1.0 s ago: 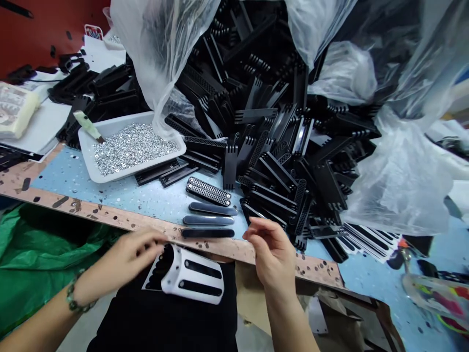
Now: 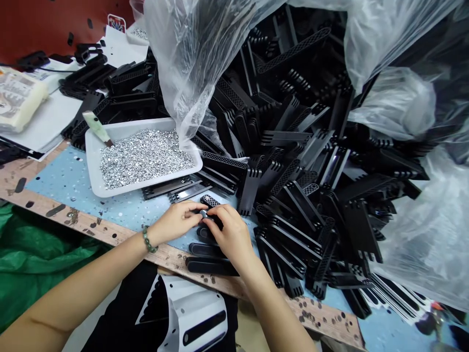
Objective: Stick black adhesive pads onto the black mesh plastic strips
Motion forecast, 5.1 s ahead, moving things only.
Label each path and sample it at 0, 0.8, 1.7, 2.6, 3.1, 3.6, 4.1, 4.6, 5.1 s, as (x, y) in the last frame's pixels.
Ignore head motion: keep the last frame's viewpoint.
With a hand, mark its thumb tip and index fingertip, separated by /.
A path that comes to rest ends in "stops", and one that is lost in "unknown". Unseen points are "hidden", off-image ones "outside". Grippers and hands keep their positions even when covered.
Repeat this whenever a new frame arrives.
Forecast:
white backing sheet with black pads: (191, 313) (191, 313) (191, 313) (210, 310) (220, 284) (204, 295) (186, 334) (179, 315) (179, 315)
black adhesive pad: (211, 217) (215, 221) (216, 221) (219, 227) stops
black adhesive pad: hidden hidden hidden hidden (208, 346) (204, 331) (269, 302) (217, 205) (210, 204)
left hand: (203, 216)/(210, 209) (209, 220)/(207, 219) (210, 220)/(205, 218) outside/(200, 331) outside/(209, 335) (195, 344)/outside (168, 350)/(185, 302) (202, 203)/(212, 192) (207, 206)/(213, 201)
right hand: (207, 216)/(205, 215) (233, 223)/(230, 226) (232, 225)/(238, 221) (236, 329)/(234, 301) outside/(207, 333) (210, 342)/(201, 333) (270, 307)/(271, 292) (215, 207)/(212, 204) (210, 207)/(206, 206)

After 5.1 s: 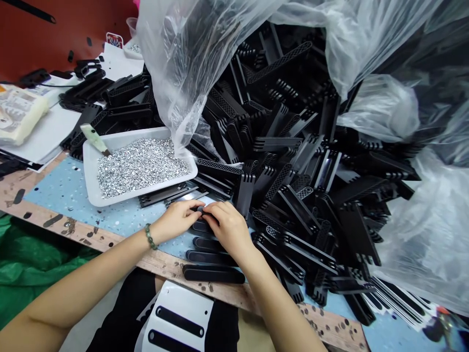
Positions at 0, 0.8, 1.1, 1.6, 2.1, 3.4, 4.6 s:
bunch of black mesh plastic strips: (210, 244) (210, 244) (210, 244) (210, 244) (210, 244) (219, 242) (183, 247)
black adhesive pad: (205, 210) (211, 218) (211, 219) (215, 219) (214, 217) hidden hidden
left hand: (202, 212)/(208, 207) (204, 217)/(203, 215) (205, 218)/(203, 214) (206, 216)/(202, 213) (205, 214)/(203, 212) (230, 273)/(220, 219) (123, 221)/(136, 208)
right hand: (205, 213)/(201, 213) (228, 221)/(222, 219) (228, 222)/(226, 219) (231, 221)/(228, 218) (229, 219)/(228, 218) (201, 281)/(230, 217) (201, 279)/(196, 248)

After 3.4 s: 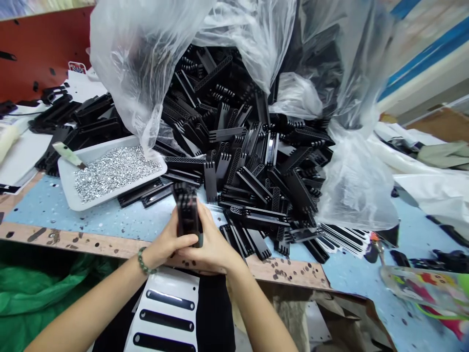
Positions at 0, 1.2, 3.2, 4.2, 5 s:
white backing sheet with black pads: (166, 313) (166, 313) (166, 313) (170, 306) (161, 290)
bunch of black mesh plastic strips: (188, 215) (163, 227) (182, 224) stops
black pronged plastic strip: hidden (231, 241) (249, 252) hidden hidden
left hand: (195, 234)/(188, 200) (105, 216)/(116, 205) (127, 334)/(140, 336) (155, 334)/(164, 303) (169, 311)/(163, 327)
right hand: (178, 250)/(194, 195) (181, 252)/(173, 227) (259, 264)/(261, 261) (184, 318)/(185, 294) (177, 317)/(171, 293)

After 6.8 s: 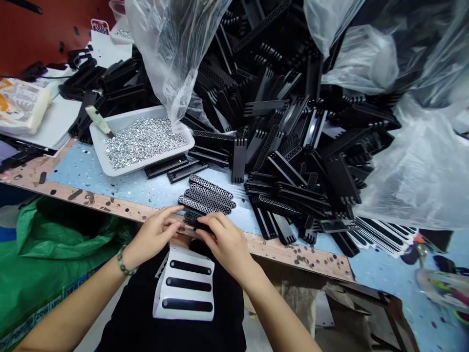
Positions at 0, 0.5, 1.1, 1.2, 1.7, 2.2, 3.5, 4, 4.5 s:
black adhesive pad: (194, 221) (196, 219) (205, 220) (204, 220) (205, 220) (205, 221) (208, 222) stops
left hand: (181, 222)/(184, 207) (188, 221)/(195, 209) (193, 216)/(195, 213) (193, 217)/(195, 214) (195, 220)/(195, 220) (197, 219)/(194, 218) stops
right hand: (201, 228)/(196, 221) (199, 222)/(194, 219) (209, 227)/(212, 215) (219, 225)/(218, 221) (225, 222)/(220, 220) (224, 223)/(224, 224) (229, 222)/(232, 229) (228, 222)/(233, 227) (236, 240)/(241, 225)

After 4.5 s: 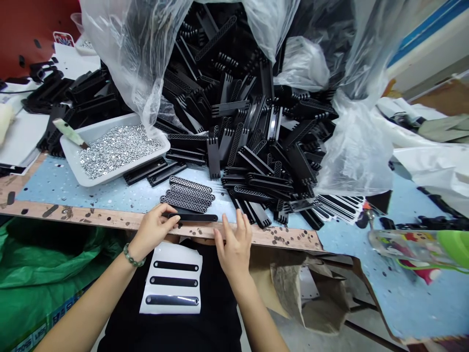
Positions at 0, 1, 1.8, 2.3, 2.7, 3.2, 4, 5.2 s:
black adhesive pad: (176, 266) (173, 263) (214, 217) (168, 201) (169, 202) (180, 206) stops
left hand: (181, 216)/(177, 215) (167, 271)/(168, 282) (147, 250)/(149, 248) (163, 203)/(166, 196) (166, 201)/(165, 200) (168, 206)/(169, 206) (171, 205)/(166, 210) (157, 296)/(148, 288)
right hand: (217, 232)/(219, 216) (176, 267)/(168, 256) (210, 220)/(208, 211) (168, 203)/(168, 202) (172, 205)/(171, 202) (194, 203)/(191, 203) (195, 202)/(196, 198) (170, 286)/(163, 273)

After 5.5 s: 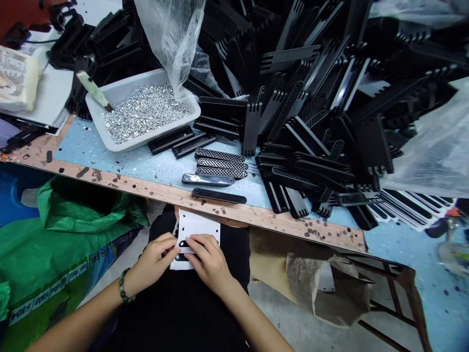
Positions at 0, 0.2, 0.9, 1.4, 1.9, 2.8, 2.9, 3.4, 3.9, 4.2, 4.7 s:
black adhesive pad: (186, 244) (190, 242) (241, 155) (209, 158) (209, 158) (222, 161) (223, 160) (223, 161) (223, 162) (225, 162) (228, 167)
left hand: (180, 246)/(174, 259) (184, 241)/(178, 255) (192, 172)/(199, 175) (202, 169)/(205, 161) (202, 170)/(209, 164) (209, 170)/(210, 169) stops
right hand: (190, 252)/(185, 237) (194, 244)/(184, 233) (228, 168)/(228, 160) (209, 169)/(208, 166) (207, 169)/(207, 166) (233, 168)/(228, 170) (233, 169)/(227, 171) (233, 170)/(234, 172) (235, 169)/(243, 162) (241, 181)/(241, 168) (247, 177)/(241, 175)

